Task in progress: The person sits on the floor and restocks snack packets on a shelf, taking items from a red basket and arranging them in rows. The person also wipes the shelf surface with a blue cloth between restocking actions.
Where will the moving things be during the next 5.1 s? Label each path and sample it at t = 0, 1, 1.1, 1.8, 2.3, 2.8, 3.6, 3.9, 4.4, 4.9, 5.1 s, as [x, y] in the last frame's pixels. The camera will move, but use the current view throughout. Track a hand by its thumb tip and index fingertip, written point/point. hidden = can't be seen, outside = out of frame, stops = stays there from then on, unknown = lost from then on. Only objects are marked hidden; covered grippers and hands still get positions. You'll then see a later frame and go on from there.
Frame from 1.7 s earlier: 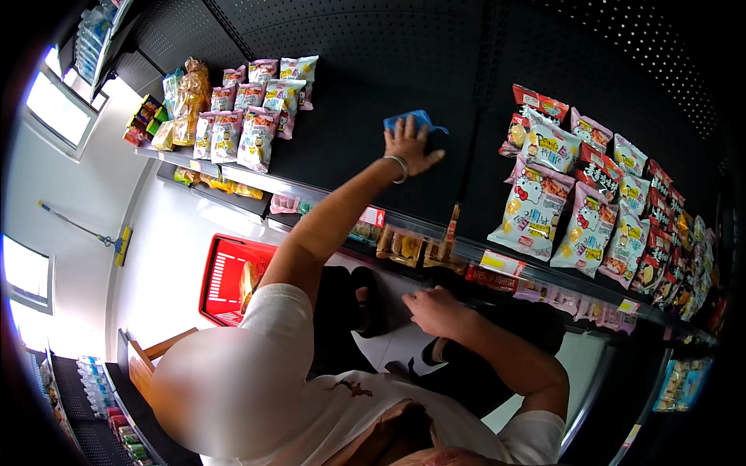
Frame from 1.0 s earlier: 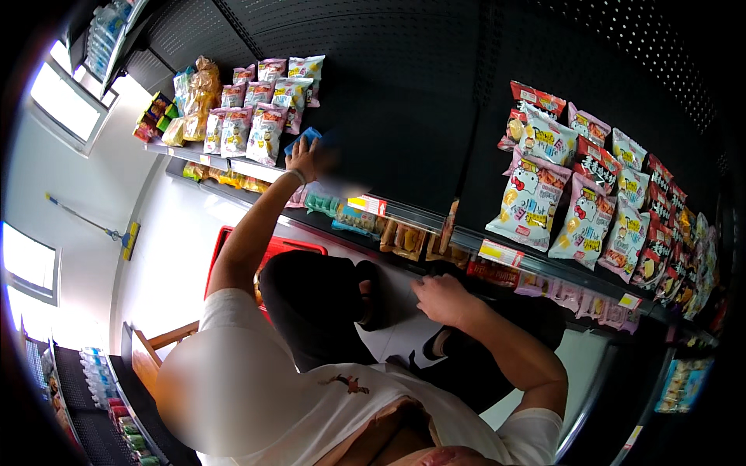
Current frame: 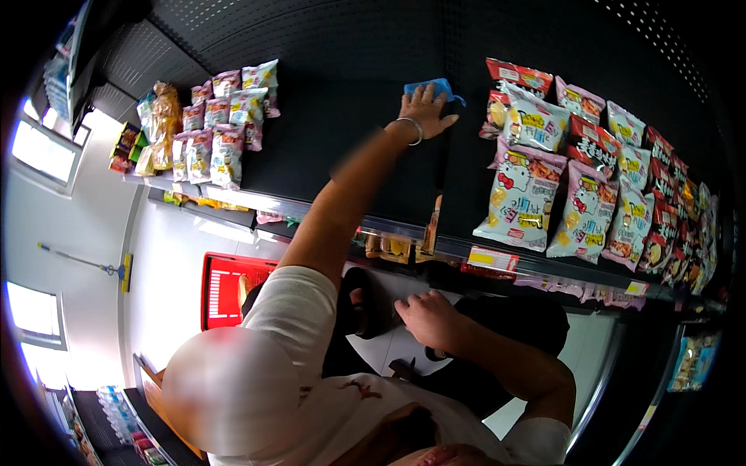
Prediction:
blue cloth: [428, 91] [421, 148] [421, 145] [327, 86] [446, 107] [410, 190] [327, 125] [414, 146] [285, 168] [295, 105] [311, 115]
left hand: [457, 117]/[444, 92] [439, 187]/[433, 152] [437, 179]/[430, 146] [355, 91]/[335, 82] [466, 137]/[459, 112] [412, 227]/[419, 197] [361, 147]/[341, 124] [438, 193]/[429, 153] [313, 195]/[299, 166] [327, 113]/[306, 100] unknown
right hand: [415, 320]/[407, 308] [418, 317]/[415, 305] [420, 317]/[417, 306] [403, 334]/[399, 324] [399, 317]/[391, 303] [408, 308]/[401, 299] [417, 317]/[410, 308] [417, 317]/[414, 305] [418, 329]/[415, 315] [418, 329]/[409, 313] [412, 332]/[400, 318]

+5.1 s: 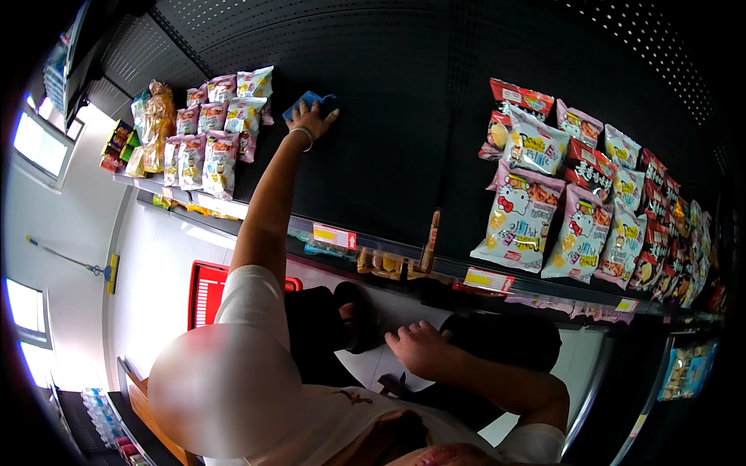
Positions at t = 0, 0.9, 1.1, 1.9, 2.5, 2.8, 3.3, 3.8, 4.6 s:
blue cloth: [307, 126] [424, 213] [442, 179] [420, 191] [262, 173] [358, 189] [438, 122] [346, 110] [259, 180]
right hand: [406, 351]/[394, 337] [395, 343]/[394, 327] [400, 340]/[399, 326] [413, 338]/[412, 321] [410, 339]/[410, 325] [407, 342]/[405, 327] [410, 337]/[405, 328] [414, 332]/[411, 320] [397, 318]/[384, 300]

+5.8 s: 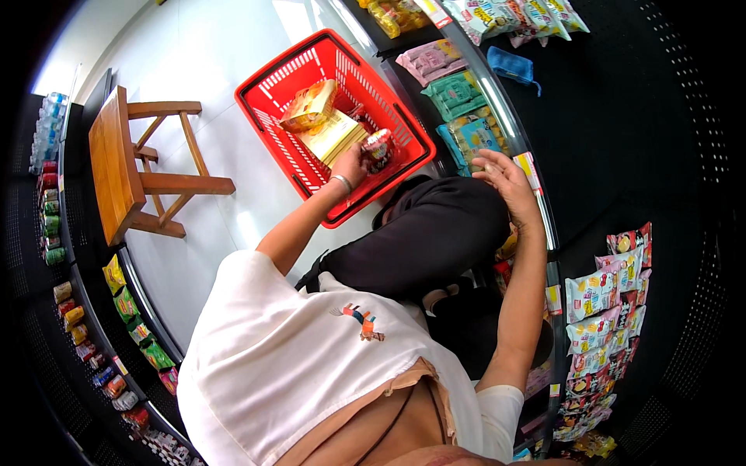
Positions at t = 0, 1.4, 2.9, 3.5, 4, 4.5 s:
red and black snack bag: [378, 149] [627, 190] [633, 197] stops
red and black snack bag: hidden hidden hidden [362, 139] [534, 132] [615, 201]
left hand: [367, 158]/[363, 143] [607, 180]/[611, 170] [376, 161]/[381, 142] [364, 118]/[360, 118] [513, 62]/[514, 69] [630, 180]/[616, 176]
right hand: [487, 163]/[480, 151] [602, 205]/[624, 217] [542, 158]/[547, 137] [561, 182]/[560, 162] [541, 197]/[580, 167] [615, 213]/[610, 202]

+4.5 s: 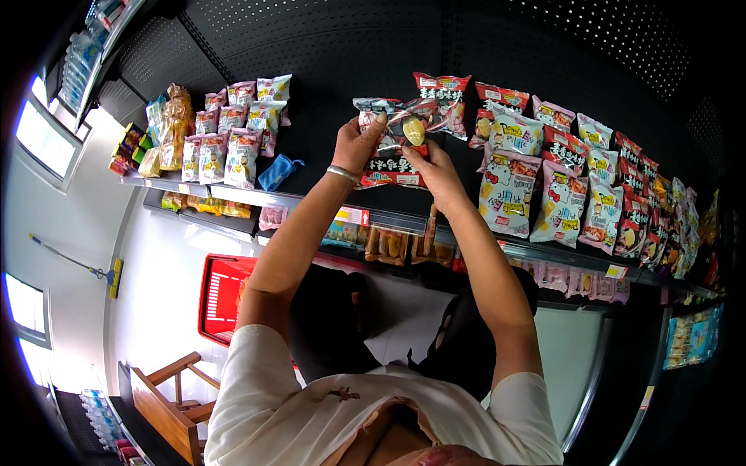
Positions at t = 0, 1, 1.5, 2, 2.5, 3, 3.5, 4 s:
red and black snack bag: [394, 142] [403, 153] [431, 131] [416, 122] [436, 126] stops
left hand: [382, 115]/[384, 126] [403, 139]/[401, 127] [414, 113]/[410, 82] [411, 136]/[406, 129] [427, 141]/[421, 137] [337, 158]/[334, 143] [303, 327]/[302, 322] [318, 298]/[315, 294]
right hand: [405, 147]/[405, 143] [437, 140]/[461, 108] [438, 146]/[445, 139] [438, 155]/[455, 138] [439, 162]/[464, 144] [409, 168]/[429, 132] [388, 203]/[378, 180] [387, 226]/[375, 209]

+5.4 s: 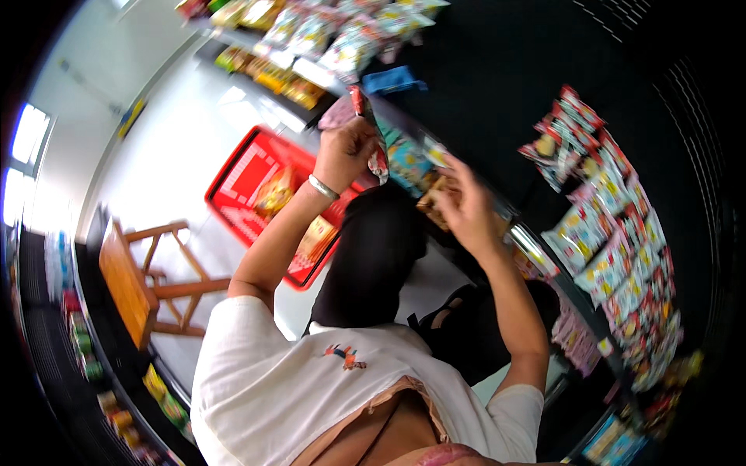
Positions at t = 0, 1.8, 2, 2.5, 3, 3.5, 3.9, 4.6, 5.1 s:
red and black snack bag: [369, 134] [555, 171] [546, 173] stops
bunch of yellow croissant packets: [276, 191] [276, 191] [276, 191] [276, 191] [276, 191] [275, 189] [276, 185] [338, 107] [515, 138]
left hand: [372, 142]/[370, 138] [629, 234]/[638, 227] [595, 404]/[620, 387] [293, 411]/[349, 399] [300, 223]/[294, 203] [287, 204]/[272, 185] [272, 198]/[264, 191] [309, 115]/[324, 106] [491, 110]/[490, 103]
right hand: [438, 192]/[447, 158] [556, 191]/[587, 179] [549, 183]/[576, 167] [507, 174]/[523, 146] [496, 179]/[508, 152] [501, 195]/[507, 171] [496, 192]/[497, 170] [457, 158]/[458, 135] [511, 151]/[516, 137]

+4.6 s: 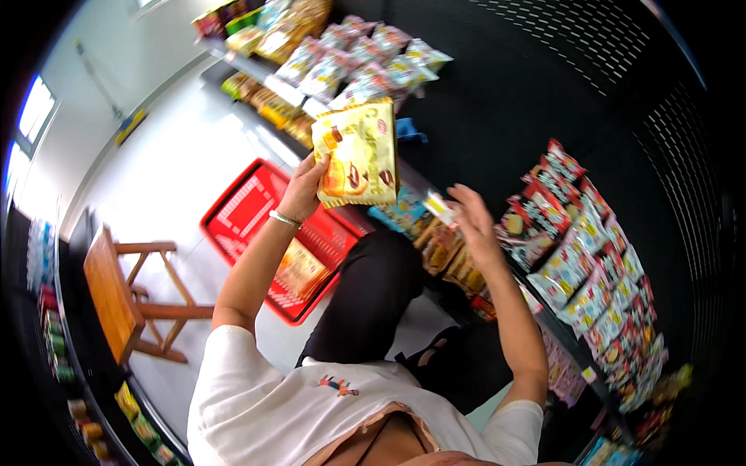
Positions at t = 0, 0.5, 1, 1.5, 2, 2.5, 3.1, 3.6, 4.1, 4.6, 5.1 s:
bunch of yellow croissant packets: [356, 153] [524, 196] [503, 146] [531, 127] [524, 134] [521, 135] stops
left hand: [326, 155]/[339, 149] [493, 168]/[490, 160] [470, 132]/[470, 133] [510, 117]/[510, 115] [505, 125]/[505, 121] [502, 125]/[501, 121] [399, 136]/[403, 126] [284, 257]/[275, 255] [289, 266]/[276, 266] [293, 270]/[286, 272] [296, 263]/[293, 267]
right hand: [458, 209]/[459, 188] [506, 204]/[509, 191] [479, 218]/[506, 200] [461, 264]/[480, 234] [463, 269]/[479, 238] [459, 270]/[475, 238] [466, 251]/[479, 224] [479, 239]/[483, 217] [475, 238]/[478, 219] stops

